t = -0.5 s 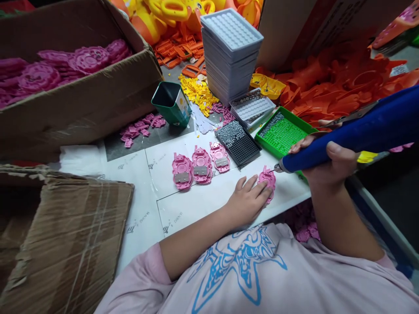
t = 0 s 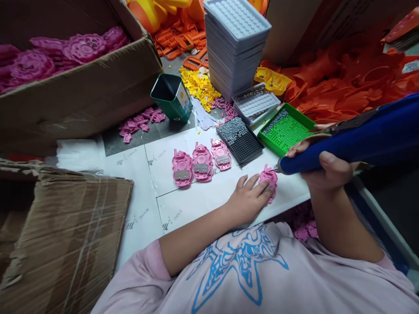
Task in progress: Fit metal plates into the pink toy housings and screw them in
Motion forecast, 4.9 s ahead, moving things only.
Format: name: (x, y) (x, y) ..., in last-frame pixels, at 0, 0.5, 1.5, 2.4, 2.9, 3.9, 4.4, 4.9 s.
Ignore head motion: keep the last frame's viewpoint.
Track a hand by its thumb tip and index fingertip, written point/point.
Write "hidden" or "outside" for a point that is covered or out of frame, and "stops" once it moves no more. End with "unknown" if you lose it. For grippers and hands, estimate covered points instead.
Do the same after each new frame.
blue electric screwdriver: (357, 141) (356, 143) (415, 88) (401, 78) (384, 101) (345, 154) (341, 157) (378, 118)
left hand: (266, 201)/(273, 189) (265, 201)/(273, 189) (264, 201)/(272, 190) (264, 200)/(273, 190) (264, 201)/(273, 190) (265, 201)/(274, 190) (268, 203)/(276, 192) (228, 181)/(225, 162)
right hand: (319, 155)/(313, 139) (314, 155)/(311, 145) (409, 84)/(405, 86) (366, 93)/(378, 88) unknown

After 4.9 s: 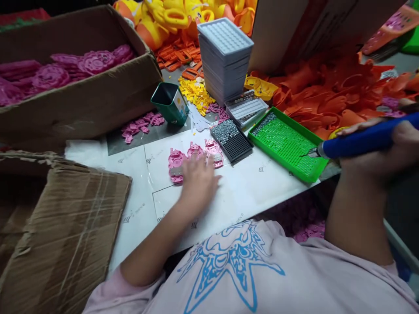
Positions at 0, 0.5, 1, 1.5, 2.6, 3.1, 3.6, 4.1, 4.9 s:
blue electric screwdriver: (341, 116) (368, 89) (368, 86) hidden (301, 158) (300, 154) (341, 99) (335, 103) hidden
pink toy housing: (195, 154) (197, 157) (251, 181) (256, 184) (253, 184) stops
left hand: (219, 177)/(216, 159) (199, 173)/(203, 161) (246, 202)/(256, 192) (249, 209)/(261, 195) stops

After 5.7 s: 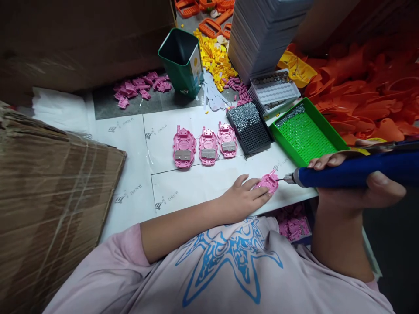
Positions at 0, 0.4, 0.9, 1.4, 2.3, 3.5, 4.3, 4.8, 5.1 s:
blue electric screwdriver: (363, 172) (352, 184) (377, 194) outside outside (403, 107) (403, 102) (410, 110) (380, 163)
pink toy housing: (208, 147) (208, 147) (208, 147) (207, 143) (241, 174) (247, 173) stops
pink toy housing: (227, 140) (227, 140) (227, 140) (227, 138) (260, 184) (265, 182) stops
left hand: (257, 203)/(272, 196) (258, 204)/(273, 195) (263, 206)/(271, 194) (241, 169)/(233, 144) (257, 201)/(261, 190) (254, 202)/(265, 191) stops
right hand: (371, 174)/(360, 154) (346, 197)/(349, 164) outside/(395, 174) outside (397, 101)/(405, 95) (407, 105)/(418, 98) (398, 104)/(415, 100) outside (403, 160)/(398, 140)

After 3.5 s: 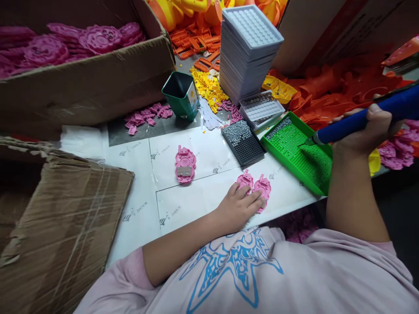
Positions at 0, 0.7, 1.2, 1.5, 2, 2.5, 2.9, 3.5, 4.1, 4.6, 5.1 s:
blue electric screwdriver: (370, 116) (369, 112) (374, 119) (347, 167) (335, 167) (321, 167) (345, 162) (335, 160) outside (394, 87) (398, 91)
pink toy housing: (244, 184) (244, 184) (244, 185) (245, 185) (244, 185) (245, 185) (246, 185) (243, 180) (243, 183) (256, 178) (256, 176)
pink toy housing: (262, 192) (262, 192) (262, 192) (262, 191) (261, 192) (261, 191) (262, 193) (259, 191) (258, 195) (271, 190) (271, 188)
left hand: (254, 212)/(264, 201) (254, 211)/(263, 201) (254, 211)/(263, 201) (255, 211)/(264, 201) (255, 211)/(264, 201) (256, 209)/(265, 201) (255, 210)/(265, 200) (250, 209)/(262, 198) (253, 215)/(262, 202) (266, 210)/(275, 197) (265, 206)/(274, 196)
right hand: (373, 114)/(381, 108) (365, 114)/(378, 110) (406, 106)/(397, 103) (362, 163)/(355, 148) (333, 168)/(325, 159) (298, 175)/(301, 155) (303, 173)/(304, 151) (306, 190)/(292, 153) (372, 124)/(375, 102) (347, 101)/(362, 98) (344, 104)/(356, 103)

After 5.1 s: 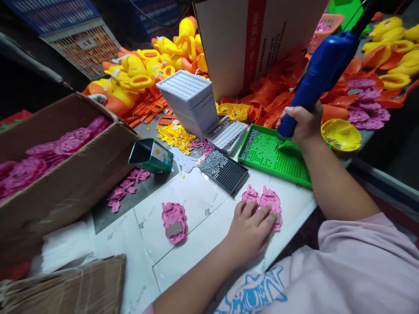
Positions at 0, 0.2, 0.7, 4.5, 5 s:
pink toy housing: (250, 200) (250, 200) (251, 200) (261, 201) (261, 201)

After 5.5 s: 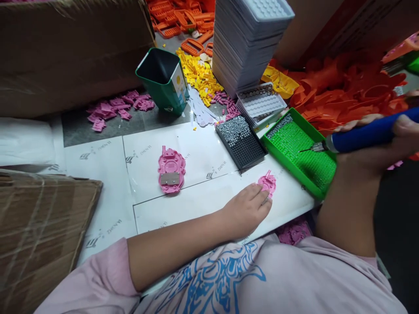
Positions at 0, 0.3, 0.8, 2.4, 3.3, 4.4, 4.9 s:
blue electric screwdriver: (376, 133) (358, 160) (341, 165) (336, 163) (406, 101) (407, 140) (376, 164)
right hand: (407, 123)/(381, 125) (367, 161)/(369, 124) (348, 168)/(341, 160) (317, 175)/(306, 162) (371, 111)/(379, 105) (407, 137)/(401, 113) (349, 170)/(348, 153)

